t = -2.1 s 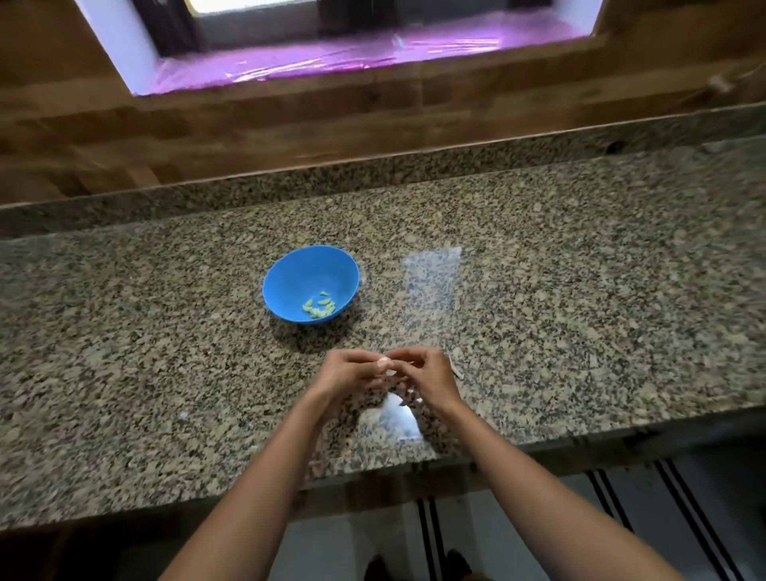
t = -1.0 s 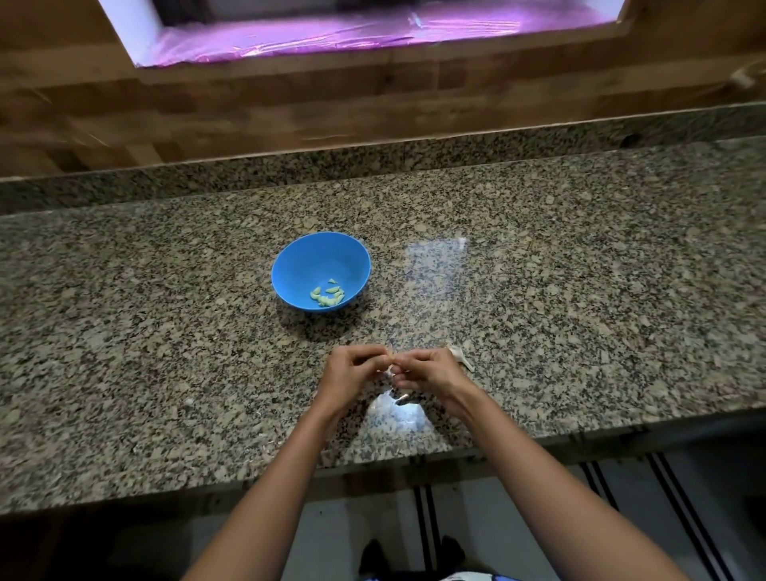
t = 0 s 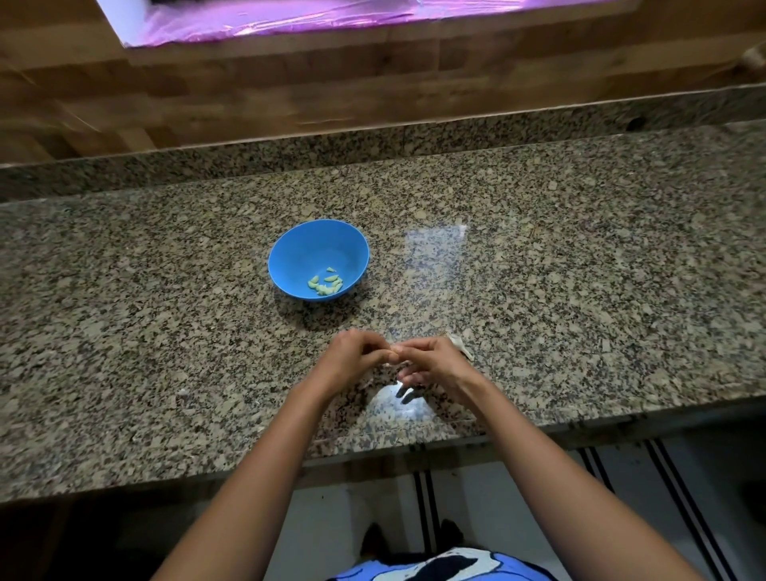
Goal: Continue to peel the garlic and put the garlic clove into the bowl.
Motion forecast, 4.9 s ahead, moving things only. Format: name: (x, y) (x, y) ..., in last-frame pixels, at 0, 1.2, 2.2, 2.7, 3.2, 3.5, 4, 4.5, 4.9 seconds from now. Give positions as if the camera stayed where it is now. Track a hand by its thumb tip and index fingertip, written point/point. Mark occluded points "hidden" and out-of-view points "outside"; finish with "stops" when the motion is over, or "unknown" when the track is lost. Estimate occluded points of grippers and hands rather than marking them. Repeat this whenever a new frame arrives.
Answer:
small garlic clove: (394, 350) (395, 341) (387, 339) (394, 346) (394, 335) (394, 336) (390, 335) (389, 336) (365, 342)
left hand: (396, 355)/(394, 358) (390, 347)/(393, 334) (387, 342)/(384, 333) (392, 345)/(389, 332) (392, 338)/(394, 330) (391, 336)/(391, 327) (390, 337)/(390, 331) (384, 342)/(386, 332) (364, 348)/(366, 332)
right hand: (393, 352)/(387, 352) (395, 343)/(389, 348) (384, 342)/(383, 347) (387, 363)/(382, 356) (394, 340)/(389, 341) (400, 340)/(393, 340) (391, 342)/(387, 349) (394, 337)/(385, 344) (398, 340)/(397, 348)

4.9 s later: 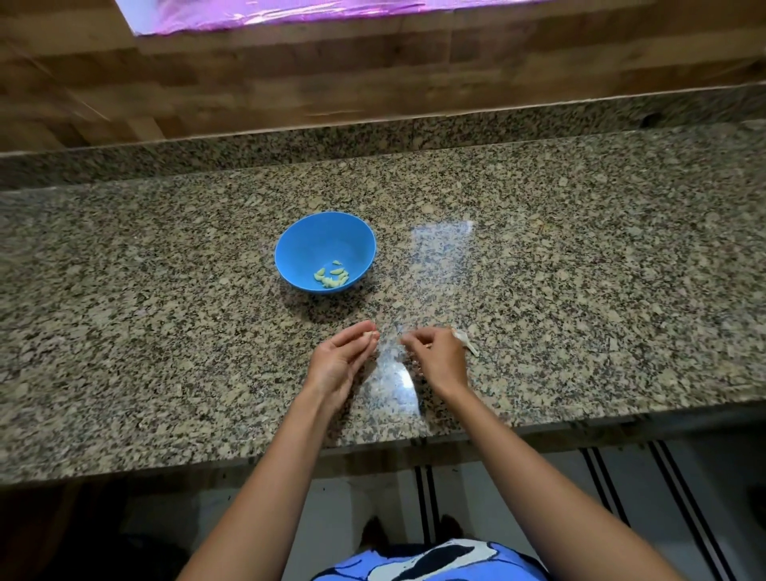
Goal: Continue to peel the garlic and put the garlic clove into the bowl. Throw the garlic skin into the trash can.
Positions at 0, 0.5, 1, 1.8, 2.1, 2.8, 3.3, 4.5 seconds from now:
small garlic clove: (370, 335) (342, 340) (340, 344) (340, 344) (340, 344) (340, 344) (340, 344) hidden
bits of garlic skin: hidden (390, 369) hidden hidden hidden hidden hidden outside
left hand: (369, 341)/(371, 325) (339, 345)/(327, 314) (417, 328)/(414, 310) (392, 369)/(376, 323) (287, 368)/(244, 353) (426, 354)/(424, 328) (419, 362)/(424, 338) outside
right hand: (403, 334)/(402, 342) (432, 334)/(429, 316) (435, 355)/(426, 349) (389, 367)/(385, 363) (413, 363)/(413, 359) (458, 364)/(456, 359) (463, 366)/(460, 361) outside

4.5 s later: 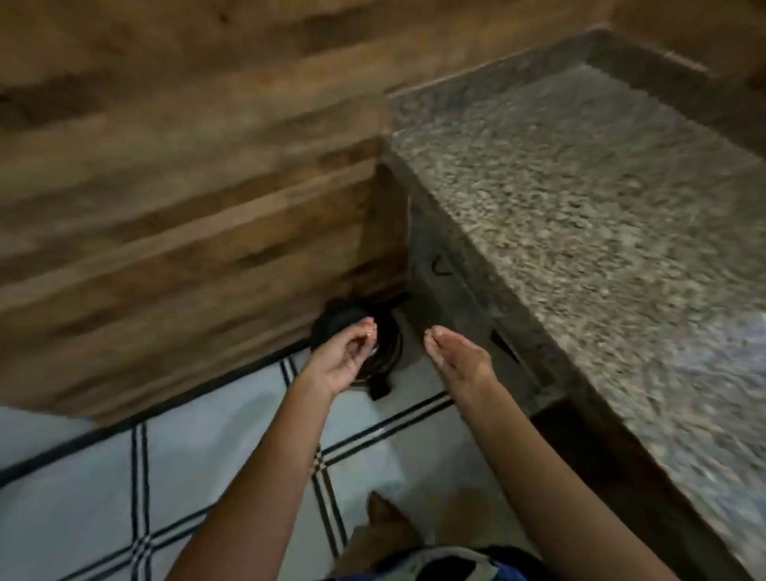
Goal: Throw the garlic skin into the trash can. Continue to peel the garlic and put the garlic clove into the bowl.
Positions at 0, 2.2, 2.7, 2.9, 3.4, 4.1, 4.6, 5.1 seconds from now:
bits of garlic skin: (369, 340) (350, 335) hidden hidden hidden hidden hidden hidden
left hand: (368, 329)/(372, 321) (340, 339)/(342, 335) (341, 331)/(342, 329) (349, 337)/(352, 331) (386, 281)/(390, 275) outside outside outside
right hand: (432, 338)/(425, 335) (360, 330)/(358, 329) (361, 330)/(365, 332) (362, 330)/(370, 321) (406, 286)/(403, 283) outside outside outside

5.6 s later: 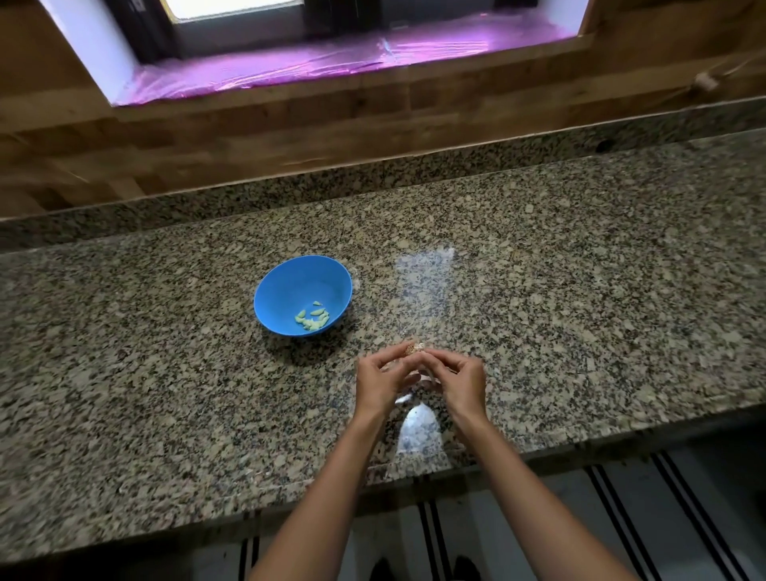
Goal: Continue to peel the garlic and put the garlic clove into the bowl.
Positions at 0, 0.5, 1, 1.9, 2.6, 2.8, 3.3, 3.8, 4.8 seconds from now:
white garlic bulb: (419, 355) (418, 366) (421, 363) (442, 372) stops
garlic clove: hidden hidden hidden hidden hidden (387, 382) (381, 362) (377, 367) (365, 381)
left hand: (424, 358)/(411, 343) (418, 363)/(407, 347) (412, 369)/(416, 356) (380, 385)/(379, 381) (382, 379)/(382, 384) (388, 386)/(392, 384) (378, 355)/(373, 372) (371, 357)/(370, 372) (362, 375)/(370, 391)
right hand: (421, 357)/(420, 350) (423, 360)/(424, 353) (412, 363)/(413, 354) (437, 357)/(449, 343) (409, 381)/(393, 361) (390, 380)/(382, 377) (381, 366)/(379, 374) (380, 367)/(379, 381) (383, 385)/(391, 396)

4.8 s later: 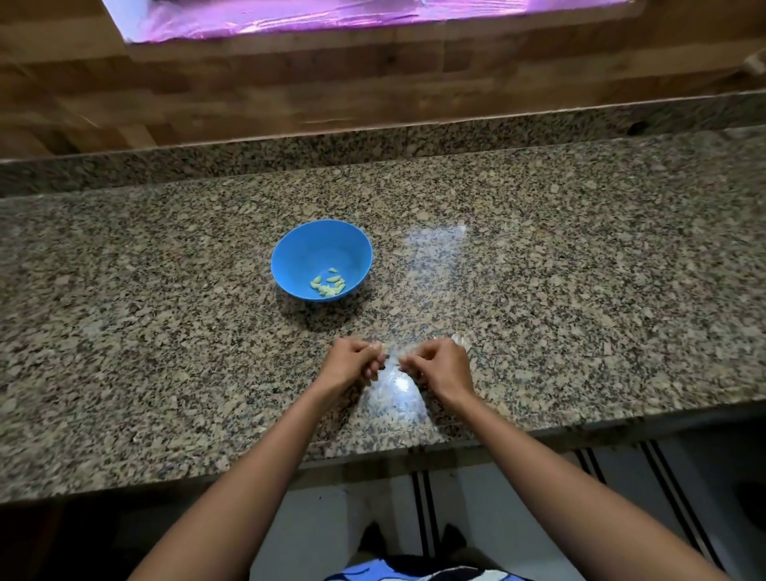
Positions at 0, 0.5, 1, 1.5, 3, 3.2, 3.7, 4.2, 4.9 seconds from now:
garlic clove: (381, 350) (391, 356) (394, 351) (399, 345) (403, 359) (405, 351) (396, 347) (392, 354) (392, 356)
left hand: (378, 344)/(385, 360) (387, 358)/(395, 366) (385, 351)/(388, 354) (389, 345)/(389, 353) (396, 358)/(400, 349) (400, 350)/(399, 344) (396, 358)/(394, 344) (392, 365)/(388, 353) (388, 361)/(385, 352)
right hand: (399, 355)/(406, 366) (394, 353)/(385, 344) (395, 349)/(391, 348) (398, 343)/(394, 350) (407, 359)/(405, 376) (408, 354)/(403, 368) (421, 340)/(415, 365) (395, 357)/(392, 354) (398, 358)/(392, 352)

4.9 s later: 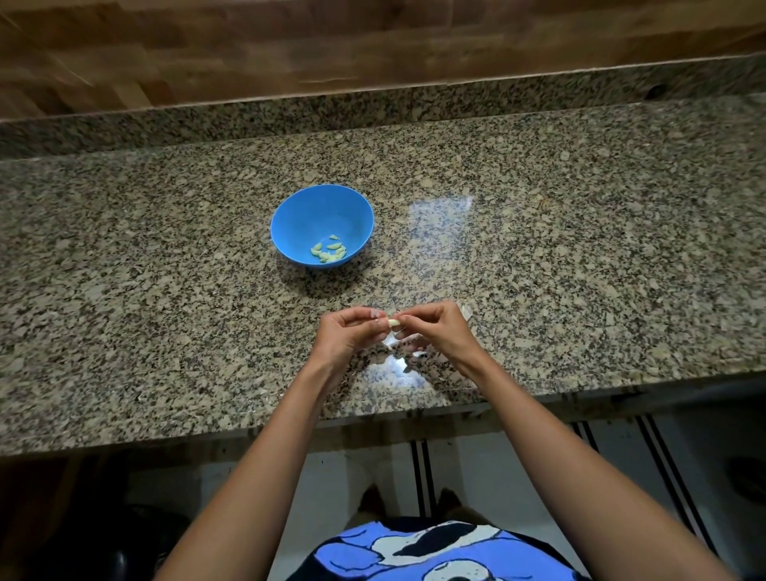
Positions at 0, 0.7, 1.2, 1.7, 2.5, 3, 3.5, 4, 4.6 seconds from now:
garlic clove: (393, 322) (389, 313) (400, 325) (397, 324) (402, 317) (400, 322) (402, 325) (400, 324) (322, 318)
left hand: (388, 326)/(385, 318) (382, 316)/(382, 311) (393, 328)/(400, 325) (393, 330)/(398, 337) (398, 316)/(409, 326) (398, 329)/(405, 329) (402, 332)/(407, 330) (395, 330)/(403, 329) (318, 321)/(316, 311)
right hand: (398, 324)/(393, 319) (405, 316)/(398, 316) (398, 332)/(398, 343) (406, 319)/(404, 330) (412, 314)/(411, 307) (402, 325)/(402, 308) (401, 324)/(402, 319) (414, 319)/(407, 310) (432, 320)/(424, 309)

